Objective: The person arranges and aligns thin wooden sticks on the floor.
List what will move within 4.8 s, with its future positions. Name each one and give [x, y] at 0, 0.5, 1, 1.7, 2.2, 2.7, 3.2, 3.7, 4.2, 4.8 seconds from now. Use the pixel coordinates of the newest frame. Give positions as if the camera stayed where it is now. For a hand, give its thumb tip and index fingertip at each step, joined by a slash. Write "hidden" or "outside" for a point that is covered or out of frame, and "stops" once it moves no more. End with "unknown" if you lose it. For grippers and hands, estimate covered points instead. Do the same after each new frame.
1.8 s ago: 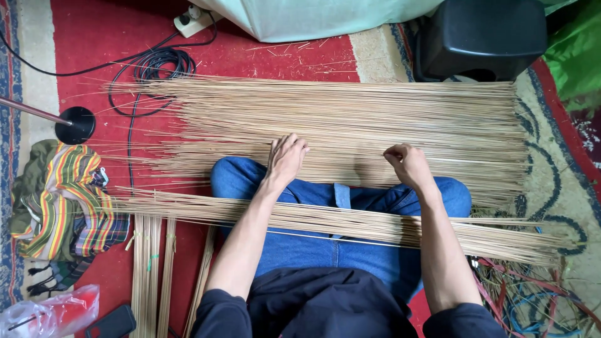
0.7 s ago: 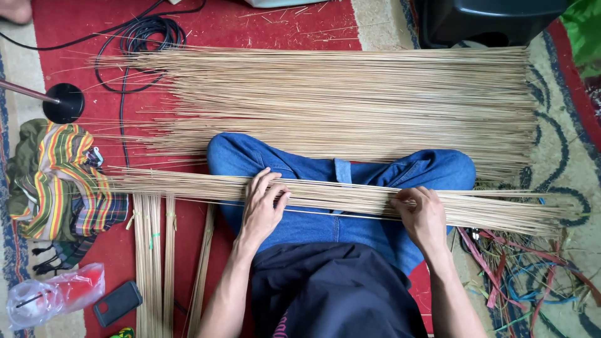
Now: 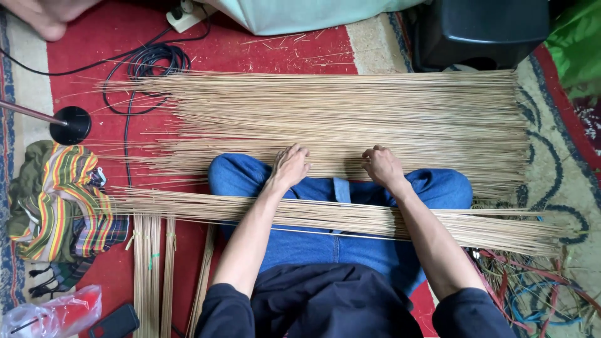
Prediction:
single thin wooden stick: hidden hidden hidden [352, 190] [347, 214] hidden hidden hidden hidden hidden
left hand: [309, 164]/[307, 156] [304, 168]/[302, 155] [303, 161]/[303, 161] [289, 188]/[295, 185] [283, 216]/[290, 217] [287, 214]/[288, 213] [305, 176]/[301, 175] [309, 170]/[304, 157] [307, 173]/[303, 160] [300, 165]/[304, 161]
right hand: [366, 166]/[364, 158] [373, 157]/[367, 160] [372, 159]/[371, 160] [402, 194]/[395, 193] [388, 224]/[386, 222] [386, 222]/[387, 216] [378, 186]/[379, 178] [379, 162]/[374, 154] [374, 160]/[375, 162] [380, 162]/[378, 161]

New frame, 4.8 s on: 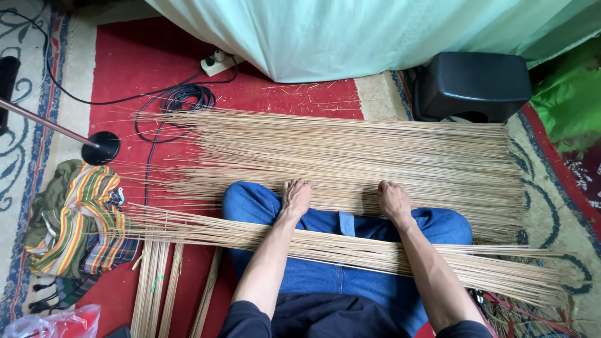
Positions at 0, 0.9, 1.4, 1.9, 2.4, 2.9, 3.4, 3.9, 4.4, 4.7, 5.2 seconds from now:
single thin wooden stick: hidden hidden hidden hidden hidden hidden hidden hidden [352, 194] [351, 202] [351, 226]
left hand: [308, 191]/[311, 188] [296, 233]/[302, 234] [297, 235]/[299, 235] [313, 230]/[311, 223] [312, 210]/[312, 196] [312, 204]/[311, 196] [311, 202]/[315, 203] [312, 196]/[315, 198] [313, 194]/[321, 193] [308, 201]/[314, 198] [299, 230]/[303, 228]
right hand: [381, 192]/[380, 192] [399, 245]/[389, 244] [392, 250]/[385, 247] [382, 234]/[383, 230] [376, 203]/[373, 197] [379, 204]/[377, 203] [377, 204]/[376, 201] [374, 205]/[371, 203] [382, 199]/[378, 197] [388, 207]/[382, 205] [378, 242]/[375, 242]

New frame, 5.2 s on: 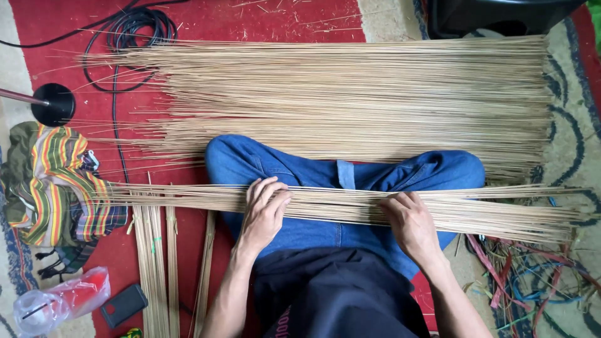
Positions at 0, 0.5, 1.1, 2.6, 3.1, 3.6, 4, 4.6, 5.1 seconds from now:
single thin wooden stick: hidden hidden hidden [362, 178] [359, 197] hidden hidden hidden hidden
left hand: [290, 199]/[294, 196] [300, 202]/[291, 196] [309, 158]/[307, 139] [293, 178]/[295, 175] [285, 207]/[285, 206] [314, 227]/[303, 191] [316, 215]/[309, 190] [317, 213]/[308, 195] [288, 273]/[286, 261]
right hand: [381, 207]/[378, 206] [375, 208]/[373, 201] [381, 151]/[378, 140] [403, 181]/[402, 177] [389, 215]/[388, 212] [358, 237]/[370, 191] [364, 218]/[369, 200] [370, 223]/[371, 199] [362, 234]/[370, 198]

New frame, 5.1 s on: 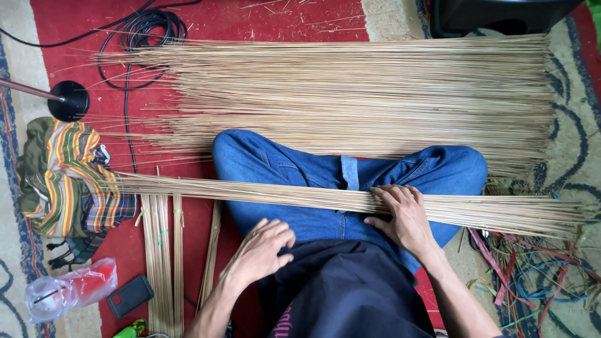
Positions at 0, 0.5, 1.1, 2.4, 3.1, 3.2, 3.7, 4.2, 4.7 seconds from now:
single thin wooden stick: hidden hidden hidden hidden [371, 151] [369, 164] [363, 198] hidden hidden
left hand: [289, 259]/[288, 247] [286, 296]/[285, 297] [269, 296]/[279, 298] [305, 143]/[312, 135] [303, 147]/[307, 145] [300, 164]/[303, 161] [293, 196]/[292, 194] [298, 193]/[289, 190] [316, 140]/[312, 137]
right hand: [363, 223]/[373, 188] [357, 220]/[367, 185] [356, 223]/[367, 186] [382, 140]/[381, 139] [401, 156]/[399, 151] [401, 169]/[400, 166] [390, 207]/[388, 203] [385, 206]/[385, 201] [376, 148]/[376, 141]

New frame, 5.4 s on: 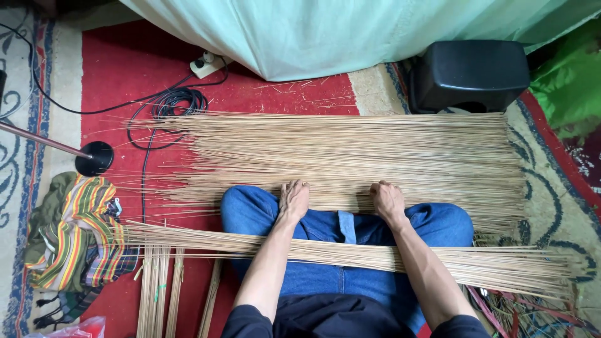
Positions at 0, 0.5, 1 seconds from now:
single thin wooden stick: hidden [351, 185] [348, 231]
left hand: [300, 195]/[307, 187] [305, 182]/[305, 180] [296, 228]/[294, 227]
right hand: [371, 191]/[372, 195] [378, 191]/[379, 191] [380, 237]/[379, 237]

